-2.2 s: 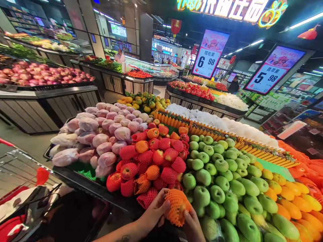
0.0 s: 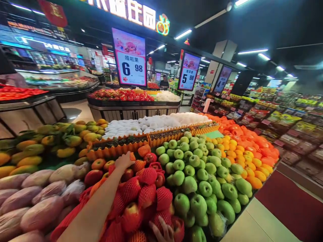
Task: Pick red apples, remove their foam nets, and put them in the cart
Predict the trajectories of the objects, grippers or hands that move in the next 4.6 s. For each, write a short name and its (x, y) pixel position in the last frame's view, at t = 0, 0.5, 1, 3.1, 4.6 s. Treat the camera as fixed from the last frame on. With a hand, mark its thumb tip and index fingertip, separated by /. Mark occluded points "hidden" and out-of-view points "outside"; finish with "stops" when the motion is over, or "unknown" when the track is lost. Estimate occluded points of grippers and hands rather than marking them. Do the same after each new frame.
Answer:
left hand: (134, 161)/(129, 153) (132, 157)/(129, 150) outside unknown
right hand: (147, 234)/(145, 223) (147, 238)/(144, 232) (178, 224)/(176, 204) outside outside

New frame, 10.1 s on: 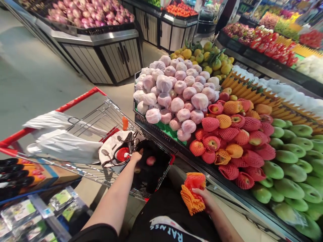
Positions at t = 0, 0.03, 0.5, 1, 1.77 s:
bunch of red and orange foam nets: (194, 192) (195, 193) (213, 194) (261, 211) (298, 148)
orange foam net: hidden hidden (147, 145) (228, 168) (235, 183)
left hand: (145, 151)/(142, 152) (143, 150)/(141, 152) (141, 137)/(140, 145) (230, 159)/(221, 165) (236, 178)/(229, 184)
right hand: (192, 189)/(189, 185) (193, 190)/(190, 186) (215, 193)/(210, 184) (261, 210)/(257, 198) (317, 150)/outside

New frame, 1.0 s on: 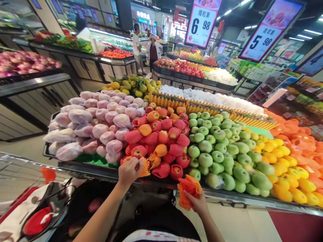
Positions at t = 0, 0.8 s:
bunch of red and orange foam nets: (188, 191) (194, 128)
orange foam net: (143, 167) (151, 179)
left hand: (141, 159)/(137, 168) (147, 174)/(145, 182)
right hand: (185, 189)/(188, 181) (197, 126)/(207, 122)

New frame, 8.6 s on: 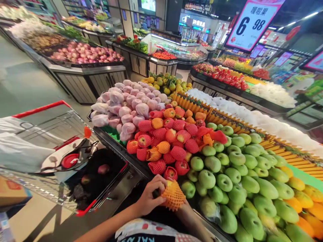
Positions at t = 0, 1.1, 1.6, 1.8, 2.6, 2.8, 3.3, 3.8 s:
yellowish apple in orange foam net: (173, 195) (170, 185) (150, 180) (150, 181) (170, 184) (167, 184) (173, 167) (180, 163)
left hand: (168, 197)/(160, 198) (167, 175)/(173, 178) (148, 173)/(157, 170) (146, 180)/(159, 176) (168, 169)/(173, 178) (163, 169)/(172, 177) unknown
right hand: (168, 200)/(166, 189) (167, 213)/(165, 200) (155, 173)/(158, 171) (157, 174)/(159, 180) (176, 194)/(179, 196) (176, 185)/(179, 186) (183, 160)/(182, 163) (177, 166)/(183, 158)

